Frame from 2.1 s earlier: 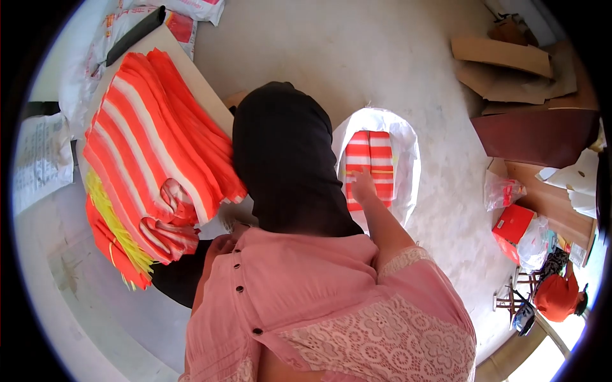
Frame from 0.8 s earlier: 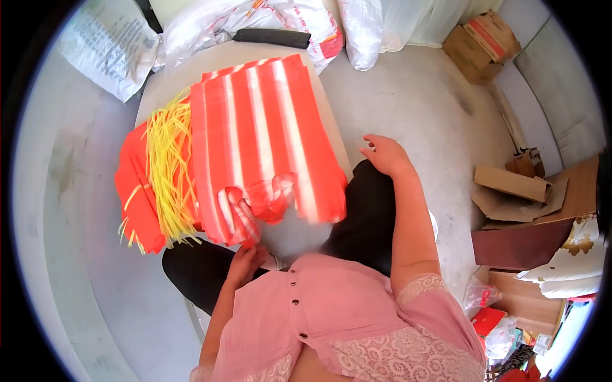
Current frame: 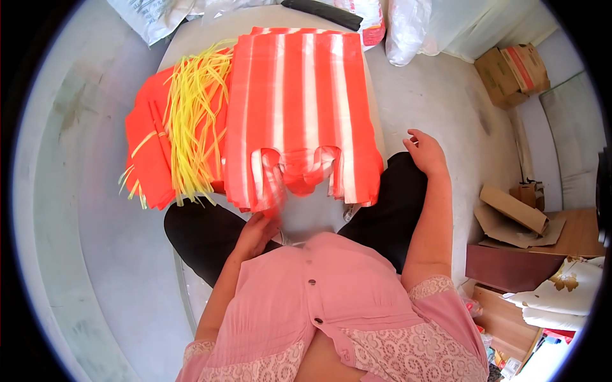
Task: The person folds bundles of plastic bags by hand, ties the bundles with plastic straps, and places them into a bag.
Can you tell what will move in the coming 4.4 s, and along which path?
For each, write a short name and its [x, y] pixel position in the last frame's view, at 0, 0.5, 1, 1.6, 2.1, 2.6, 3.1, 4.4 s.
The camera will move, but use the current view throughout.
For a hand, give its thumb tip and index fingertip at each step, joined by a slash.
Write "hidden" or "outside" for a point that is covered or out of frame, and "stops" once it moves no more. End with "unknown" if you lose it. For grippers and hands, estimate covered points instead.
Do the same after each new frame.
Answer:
left hand: [269, 214]/[274, 210] [269, 217]/[274, 217] [271, 219]/[276, 221] [272, 221]/[276, 223] [274, 222]/[278, 224] [274, 223]/[278, 225] [272, 220]/[276, 221] [290, 225]/[298, 222]

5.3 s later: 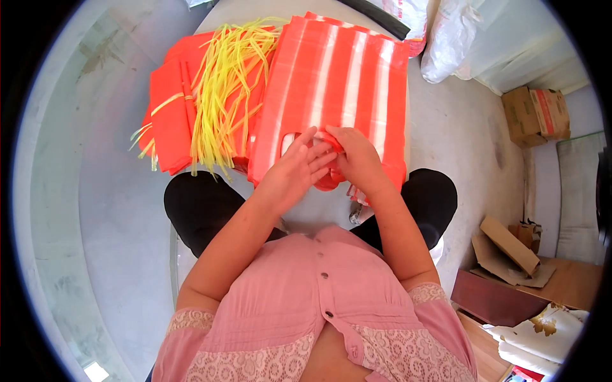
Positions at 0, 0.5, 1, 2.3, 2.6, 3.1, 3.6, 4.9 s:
left hand: [302, 143]/[317, 132] [244, 109]/[252, 100] [252, 90]/[262, 85] [239, 139]/[260, 144] [255, 115]/[275, 116] [288, 116]/[285, 104] [311, 129]/[322, 117] [326, 144]/[330, 135]
right hand: [336, 151]/[329, 126] [340, 133]/[332, 125] [343, 127]/[335, 125] [273, 178]/[265, 170] [292, 154]/[288, 140] [336, 125]/[338, 112] [335, 128]/[337, 119] [397, 135]/[398, 127]

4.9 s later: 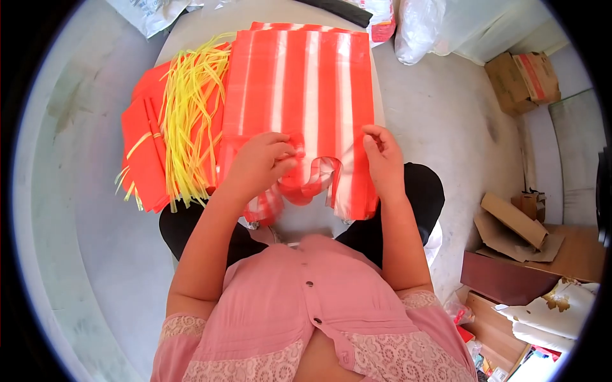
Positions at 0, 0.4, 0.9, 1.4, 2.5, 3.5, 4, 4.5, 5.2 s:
bundle of red and white striped plastic bags: [298, 107] [301, 109] [300, 106] [302, 110] [305, 125] [294, 114] [294, 112] [296, 113] [298, 109]
left hand: [288, 163]/[290, 152] [278, 173]/[293, 153] [284, 167]/[298, 149] [285, 147]/[288, 140] [281, 182]/[301, 165] [283, 184]/[298, 170] [285, 186]/[293, 175] [293, 164]/[295, 155] [284, 162]/[290, 148]
right hand: [362, 139]/[363, 129] [312, 178]/[305, 171] [319, 155]/[317, 148] [372, 138]/[373, 124] [371, 194]/[370, 170] [312, 155]/[306, 137] [304, 152]/[304, 140] [308, 148]/[304, 144] [312, 174]/[305, 161]

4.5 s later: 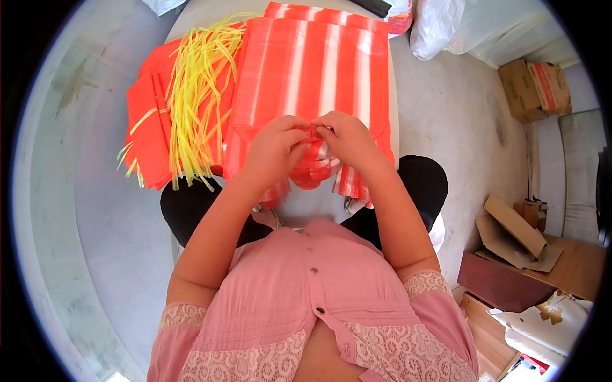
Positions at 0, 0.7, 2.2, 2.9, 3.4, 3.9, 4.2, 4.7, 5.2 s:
bundle of red and white striped plastic bags: [311, 94] [313, 90] [313, 105] [314, 108] [316, 111] [319, 130] stops
left hand: [303, 146]/[307, 137] [294, 144]/[301, 130] [255, 129]/[246, 129] [247, 136]/[244, 132] [245, 150]/[247, 133] [245, 137]/[248, 132] [248, 122]/[247, 123] [249, 120]/[245, 127] [250, 121]/[241, 125]
right hand: [320, 131]/[316, 126] [323, 158]/[316, 144] [349, 132]/[353, 117] [372, 148]/[367, 139] [384, 160]/[372, 139] [390, 143]/[386, 138] [387, 134]/[385, 121] [383, 137]/[380, 129] [338, 163]/[338, 127]

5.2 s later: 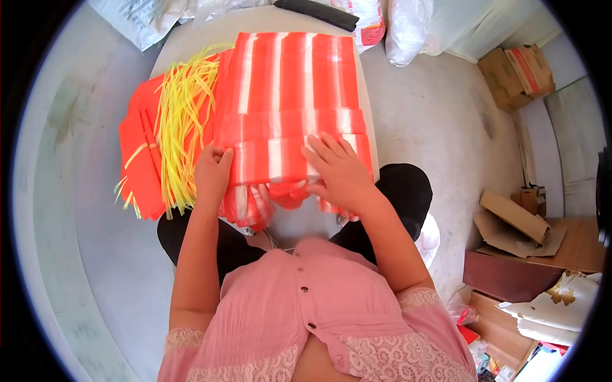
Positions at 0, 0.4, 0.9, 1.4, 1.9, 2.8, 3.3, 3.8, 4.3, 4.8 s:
bundle of red and white striped plastic bags: [295, 149] [293, 148] [297, 145] [293, 141] [297, 134] [325, 164] [326, 172] stops
left hand: [229, 150]/[222, 155] [276, 185]/[281, 151] [246, 176]/[254, 145] [244, 148]/[242, 120] [265, 155]/[279, 126] [289, 185]/[296, 179] [302, 206]/[300, 192] [302, 215]/[301, 192] [301, 221]/[295, 192] [309, 213]/[304, 195]
right hand: [314, 182]/[309, 147] [311, 179]/[304, 146] [345, 169]/[338, 139] [347, 131]/[342, 108] [321, 147]/[301, 124] [359, 139]/[366, 115] [328, 202]/[327, 196] [333, 166]/[330, 156] [328, 174]/[338, 142] [319, 179]/[318, 154]

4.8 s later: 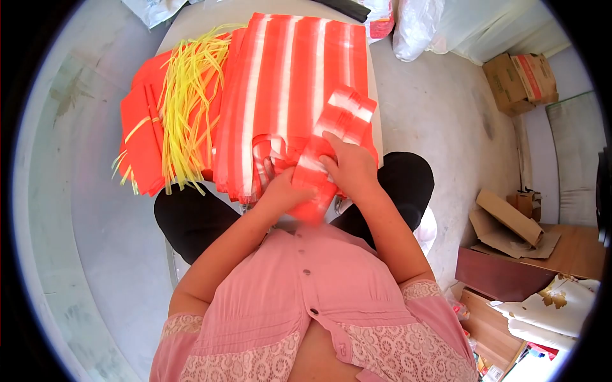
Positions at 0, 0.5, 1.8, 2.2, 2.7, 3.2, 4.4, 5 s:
bundle of red and white striped plastic bags: [331, 154] [331, 153] [344, 149] [345, 149] [347, 149] [353, 150] [353, 137] [345, 125]
yellow plastic strap: hidden hidden hidden hidden hidden hidden [281, 107] [301, 99]
left hand: [314, 192]/[309, 174] [314, 194]/[310, 175] [341, 193]/[330, 169] [343, 198]/[332, 179] [306, 186]/[303, 180] [209, 134]/[210, 142] [335, 136]/[339, 135] [339, 130]/[325, 105]
right hand: [326, 158]/[327, 134] [322, 164]/[314, 144] [344, 146]/[367, 116] [340, 153]/[367, 121] [345, 156]/[367, 120] [352, 155]/[377, 121] [355, 138]/[374, 106] [377, 138]/[378, 122]

